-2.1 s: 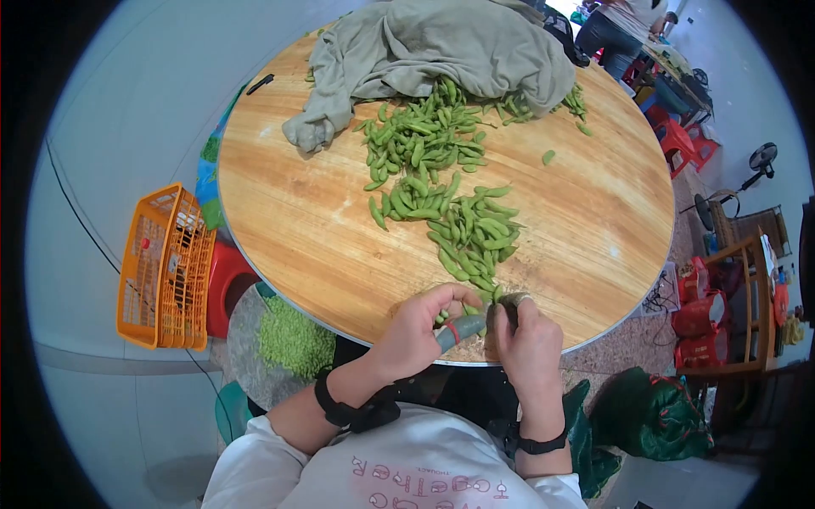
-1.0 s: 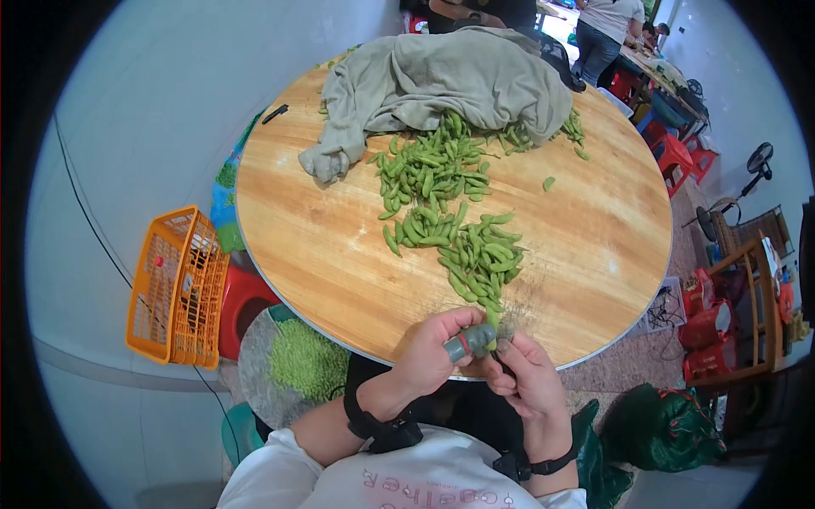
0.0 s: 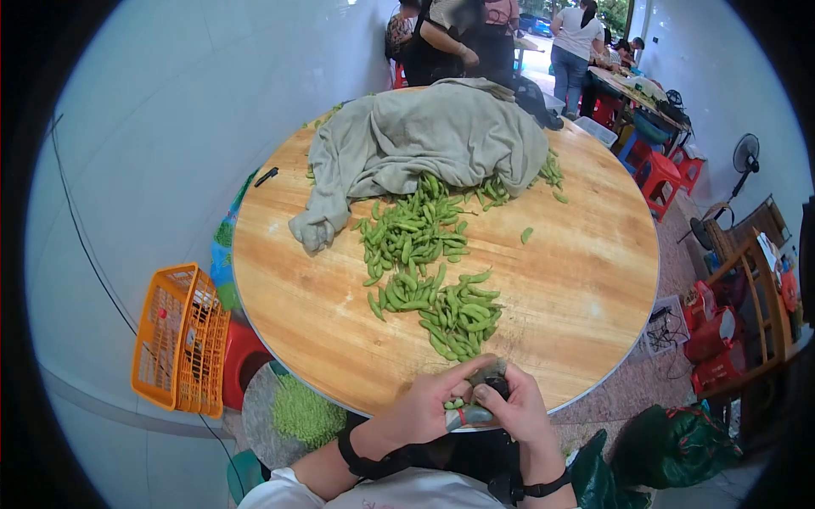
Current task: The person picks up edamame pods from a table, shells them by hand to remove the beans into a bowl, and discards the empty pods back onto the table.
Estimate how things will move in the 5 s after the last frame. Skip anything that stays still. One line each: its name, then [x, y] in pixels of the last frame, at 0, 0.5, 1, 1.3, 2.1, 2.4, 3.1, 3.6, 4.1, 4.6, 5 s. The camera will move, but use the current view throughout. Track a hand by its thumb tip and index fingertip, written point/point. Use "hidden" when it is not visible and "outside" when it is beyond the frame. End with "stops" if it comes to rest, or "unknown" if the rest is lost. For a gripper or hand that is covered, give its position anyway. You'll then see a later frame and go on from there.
small black-handled knife: [497, 384] [523, 364] [488, 404] [489, 415] [466, 419] [502, 390] [476, 411] [475, 415] [479, 408] [496, 391] [489, 399]
handful of shelled beans: [453, 403] hidden hidden hidden hidden hidden hidden hidden [437, 393] [453, 396] hidden
green edamame pod: hidden [487, 377] [470, 396] [464, 401] [437, 391] [412, 385] hidden hidden hidden hidden hidden
left hand: [479, 416]/[486, 357] [471, 391]/[486, 351] [468, 376]/[466, 372] [459, 386]/[454, 383] [446, 407]/[448, 392] [406, 401]/[424, 379] [453, 404]/[460, 384] [457, 390]/[457, 382] [464, 398]/[461, 387] [461, 398]/[474, 371] [457, 415]/[474, 398]
right hand: [476, 388]/[474, 376] [505, 367]/[503, 358] [488, 383]/[482, 402] [481, 394]/[479, 413] [457, 399]/[448, 407] [480, 385]/[484, 381] [472, 395]/[465, 410] [470, 401]/[468, 420] [469, 398]/[465, 410] [478, 388]/[481, 384] [482, 392]/[481, 393]

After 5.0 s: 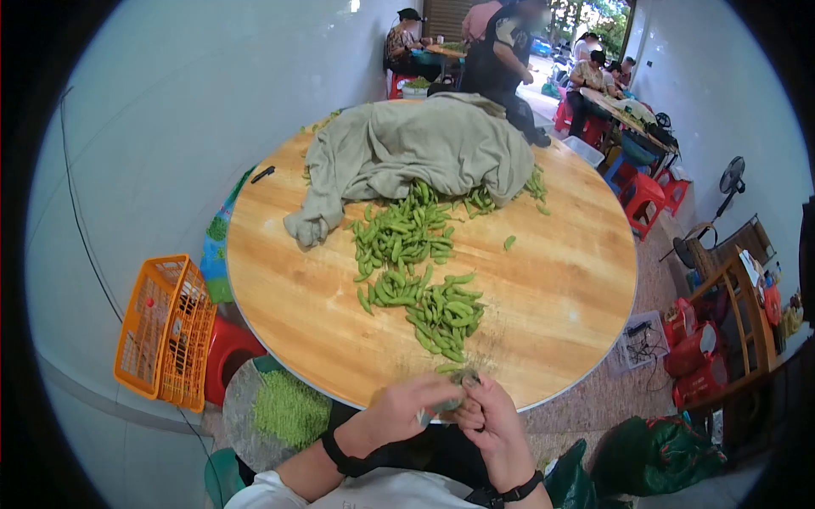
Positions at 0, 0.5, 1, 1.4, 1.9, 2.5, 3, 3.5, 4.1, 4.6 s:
small black-handled knife: [472, 387] [465, 374] [476, 371] [457, 399] [447, 398] [462, 389] [458, 386] [452, 406] [464, 389] [459, 376]
left hand: [442, 403]/[459, 385] [400, 360]/[405, 355] [435, 390]/[453, 364] [433, 377]/[428, 369] [442, 381]/[429, 376] [442, 383]/[441, 376] [434, 374]/[433, 362] [424, 375]/[428, 375] [445, 382]/[443, 374] [435, 374]/[440, 360]
right hand: [466, 380]/[465, 381] [457, 377]/[465, 364] [457, 370]/[455, 368] [453, 380]/[445, 401] [448, 386]/[445, 402] [451, 387]/[451, 392] [442, 381]/[438, 389] [450, 386]/[442, 404] [449, 383]/[446, 397] [455, 375]/[453, 388]

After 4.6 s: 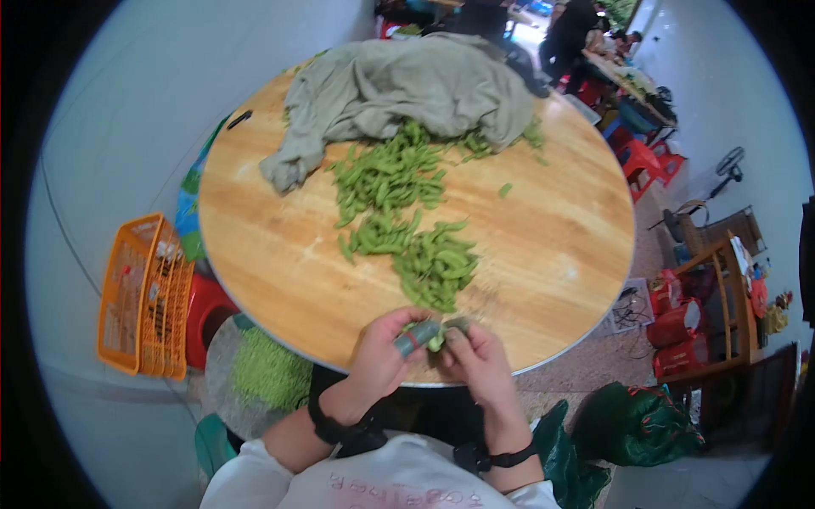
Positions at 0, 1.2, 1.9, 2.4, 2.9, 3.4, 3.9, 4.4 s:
small black-handled knife: [452, 336] [484, 341] [445, 374] [448, 347] [458, 325] [456, 341] [445, 383] [445, 375]
handful of shelled beans: hidden [406, 362] [398, 348] [405, 341] [403, 333] [401, 325] [401, 345] [396, 335]
green edamame pod: hidden hidden hidden [433, 308] [439, 309] [433, 335] [427, 365] [423, 356]
left hand: [426, 334]/[431, 317] [437, 372]/[449, 353] [423, 349]/[426, 341] [432, 349]/[429, 337] [407, 345]/[420, 330] [427, 335]/[429, 322] [427, 353]/[420, 351] [420, 339]/[421, 333]
right hand: [448, 336]/[445, 349] [468, 337]/[466, 334] [440, 354]/[434, 366] [441, 343]/[436, 350] [450, 324]/[461, 322] [457, 332]/[447, 341] [439, 357]/[427, 366] [445, 353]/[431, 362]

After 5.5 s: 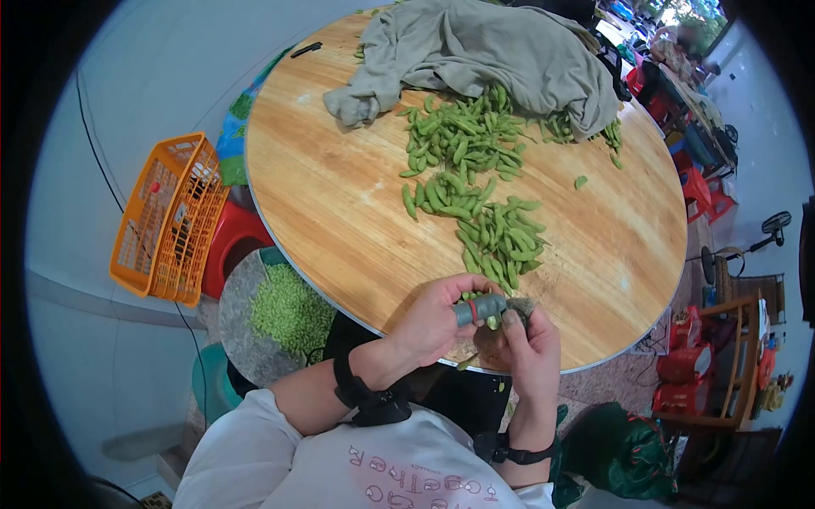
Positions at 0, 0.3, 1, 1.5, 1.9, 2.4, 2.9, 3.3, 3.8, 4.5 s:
small black-handled knife: [521, 321] [509, 329] [505, 340] [498, 342] [522, 319] [505, 337] [493, 365] [494, 371] [513, 336] [527, 316]
handful of shelled beans: [469, 296] [464, 299] [455, 306] [454, 310] [454, 313] [454, 317] [445, 316] [451, 331] [456, 307] [451, 332]
left hand: [492, 309]/[500, 295] [481, 306]/[493, 288] [479, 319]/[490, 301] [482, 320]/[497, 306] [441, 289]/[461, 266] [482, 331]/[497, 317] [471, 325]/[484, 322] [481, 354]/[492, 349] [479, 320]/[489, 300] [469, 313]/[480, 306]
right hand: [506, 313]/[503, 316] [486, 328]/[496, 313] [484, 331]/[493, 321] [477, 333]/[491, 339] [512, 314]/[517, 305] [503, 327]/[493, 331] [497, 341]/[483, 356] [496, 346]/[485, 353] [511, 321]/[501, 332] [512, 307]/[520, 304]

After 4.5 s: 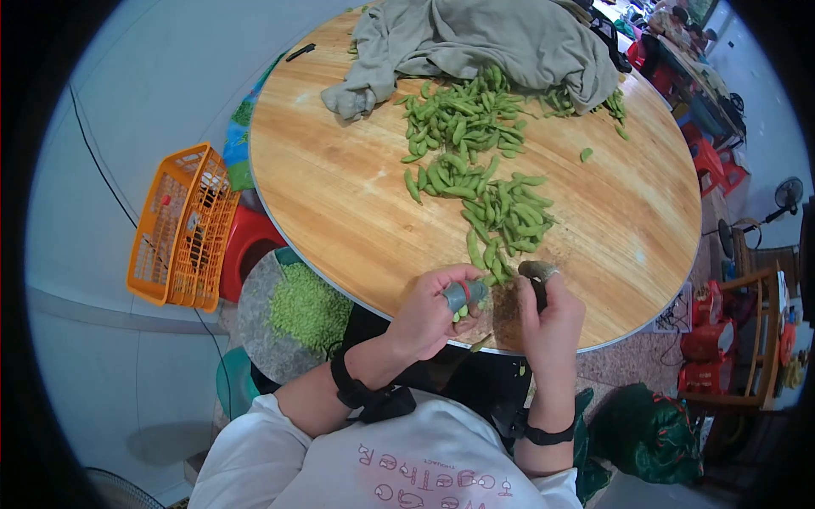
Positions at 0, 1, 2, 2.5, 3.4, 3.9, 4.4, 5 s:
small black-handled knife: [537, 291] [509, 286] [535, 311] [498, 330] [517, 295] [507, 344] [523, 326] [534, 303]
green edamame pod: hidden hidden hidden [493, 258] [501, 277] [489, 309] [493, 304] [495, 297]
left hand: [476, 291]/[488, 283] [273, 280]/[280, 274] [488, 315]/[500, 295] [484, 296]/[491, 289] [464, 313]/[490, 286] [489, 303]/[497, 295] [501, 326]/[508, 314] [490, 312]/[510, 291]
right hand: [522, 282]/[530, 280] [497, 283]/[518, 287] [540, 300]/[524, 301] [501, 308]/[488, 316] [506, 295]/[522, 299] [511, 319]/[499, 331] [507, 318]/[498, 322] [516, 294]/[515, 288]

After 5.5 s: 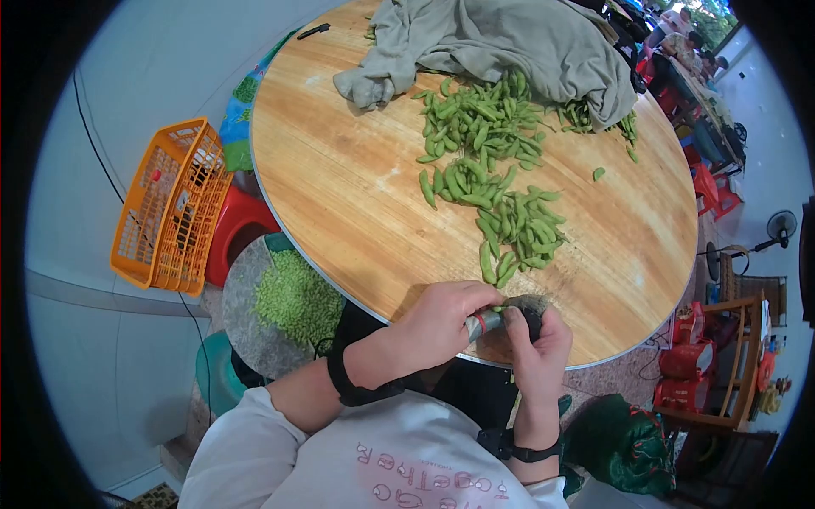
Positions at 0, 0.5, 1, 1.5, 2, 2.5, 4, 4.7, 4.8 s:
small black-handled knife: [531, 321] [533, 293] [544, 300] [527, 295] [520, 343] [512, 349] [543, 317] [549, 323] [546, 323]
left hand: [487, 320]/[499, 304] [476, 305]/[491, 288] [470, 308]/[487, 302] [460, 359]/[509, 349] [496, 311]/[509, 294] [494, 312]/[501, 314] [491, 325]/[502, 308] [507, 330]/[526, 310] [509, 332]/[525, 309]
right hand: [513, 310]/[510, 310] [517, 289]/[517, 289] [528, 291]/[526, 289] [518, 294]/[531, 299] [527, 320]/[511, 331] [517, 323]/[503, 331] [525, 306]/[524, 316] [533, 310]/[528, 316] [533, 312]/[525, 317]

